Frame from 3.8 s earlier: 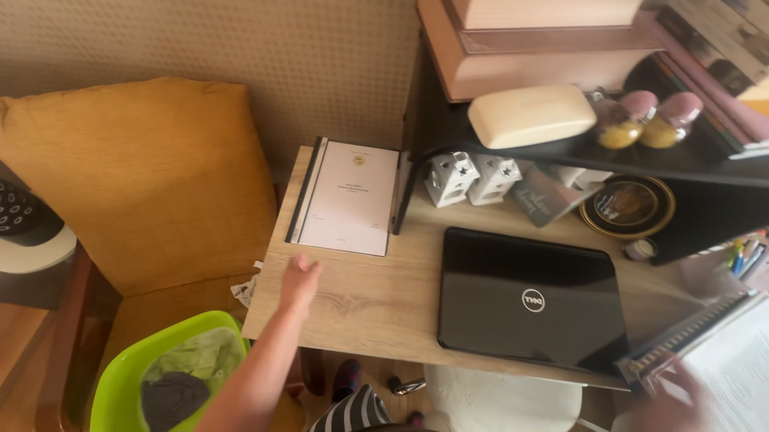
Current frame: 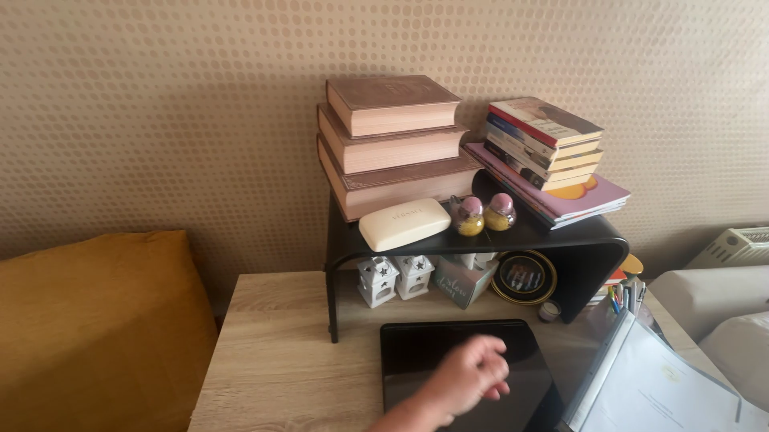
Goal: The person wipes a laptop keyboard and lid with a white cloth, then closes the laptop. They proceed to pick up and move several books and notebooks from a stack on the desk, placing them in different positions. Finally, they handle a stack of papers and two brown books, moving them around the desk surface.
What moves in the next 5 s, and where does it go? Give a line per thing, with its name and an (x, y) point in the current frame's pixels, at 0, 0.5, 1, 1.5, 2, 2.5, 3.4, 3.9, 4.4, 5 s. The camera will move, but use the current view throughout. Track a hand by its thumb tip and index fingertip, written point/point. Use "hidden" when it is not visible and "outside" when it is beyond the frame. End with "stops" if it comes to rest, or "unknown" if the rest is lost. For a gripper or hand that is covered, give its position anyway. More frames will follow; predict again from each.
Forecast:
small brown book-shaped box: (392, 101) (392, 101) (379, 94) (345, 104) (282, 181) (370, 375) (430, 380) (424, 374) stops
medium brown book-shaped box: (394, 142) (394, 142) (394, 142) (394, 142) (394, 142) (394, 142) (394, 142) (394, 142) (394, 142) (359, 128)
left hand: (504, 364)/(505, 350) (350, 146)/(343, 139) (347, 93)/(327, 109) (306, 106)/(308, 107) (214, 230)/(238, 194) outside/(305, 396) (401, 430)/(381, 396) (397, 424)/(387, 407) (317, 163)/(304, 169) (317, 130)/(310, 142)

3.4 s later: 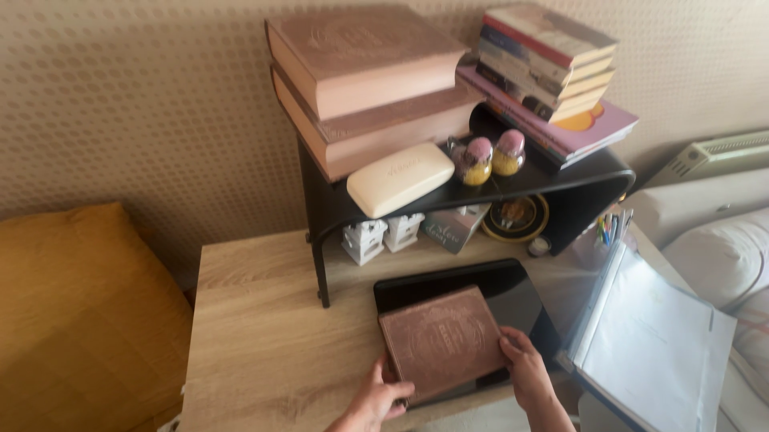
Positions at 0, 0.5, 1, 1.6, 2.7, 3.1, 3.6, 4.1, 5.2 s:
medium brown book-shaped box: (364, 54) (364, 54) (364, 54) (334, 57) (365, 361) (446, 347) (450, 338) (440, 341) (440, 341)
large brown book-shaped box: (384, 126) (384, 126) (384, 126) (384, 126) (384, 126) (384, 126) (384, 126) (384, 126) (232, 100)
left hand: (413, 386)/(386, 354) (407, 379)/(392, 361) (292, 112)/(270, 120) (281, 63)/(271, 80) outside/(274, 421) (391, 402)/(396, 382) (402, 384)/(401, 371) (293, 113)/(281, 147) (196, 138)/(213, 142)
right hand: (502, 339)/(497, 329) (507, 331)/(510, 318) (477, 48)/(486, 53) (418, 57)/(441, 54) (472, 363)/(467, 318) (521, 346)/(511, 318) (519, 331)/(509, 311) (437, 178)/(447, 140) (285, 160)/(277, 134)

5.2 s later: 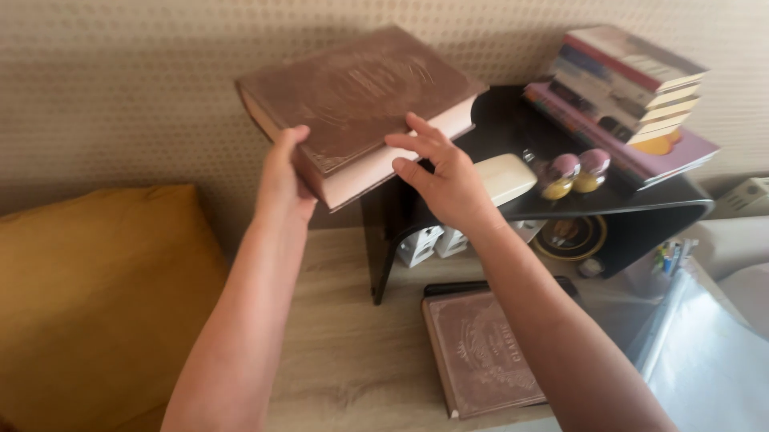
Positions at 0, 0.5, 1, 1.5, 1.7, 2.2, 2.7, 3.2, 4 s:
medium brown book-shaped box: (487, 352) (487, 352) (487, 352) (487, 352) (487, 352) (487, 352) (487, 352) (487, 352) (506, 357)
large brown book-shaped box: (363, 102) (228, 215) (271, 272) (274, 275) (277, 273) (281, 267) (290, 265) (293, 267) (317, 295)
left hand: (306, 133)/(312, 138) (194, 264)/(191, 271) (273, 313)/(253, 336) (284, 312)/(265, 335) (290, 314)/(271, 333) (286, 297)/(260, 324) (280, 299)/(265, 314) (273, 304)/(271, 311) (458, 384)/(437, 374)
right hand: (394, 160)/(387, 136) (349, 271)/(336, 252) (311, 325)/(317, 322) (309, 326)/(322, 317) (310, 325)/(326, 312) (309, 319)/(325, 311) (323, 353)/(331, 337) (467, 367)/(463, 350) (574, 378)/(580, 367)

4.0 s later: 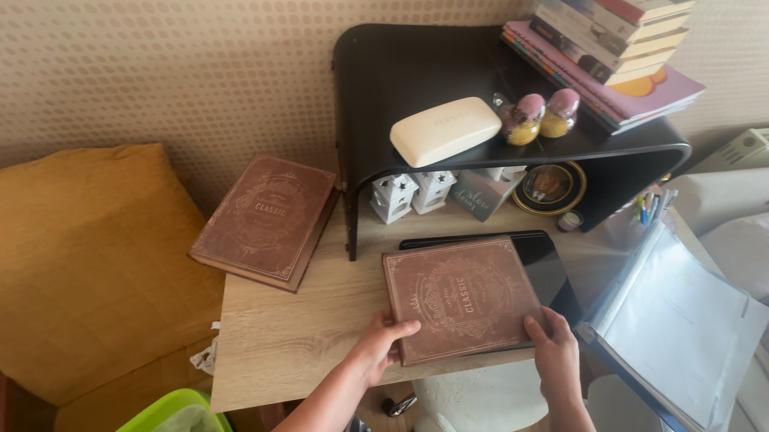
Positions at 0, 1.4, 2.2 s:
medium brown book-shaped box: (461, 298) (231, 207) (242, 197)
left hand: (419, 325)/(403, 318) (225, 248)/(218, 254) (247, 240)/(224, 254)
right hand: (530, 318)/(539, 308) (442, 314)/(453, 291) (465, 325)/(477, 303)

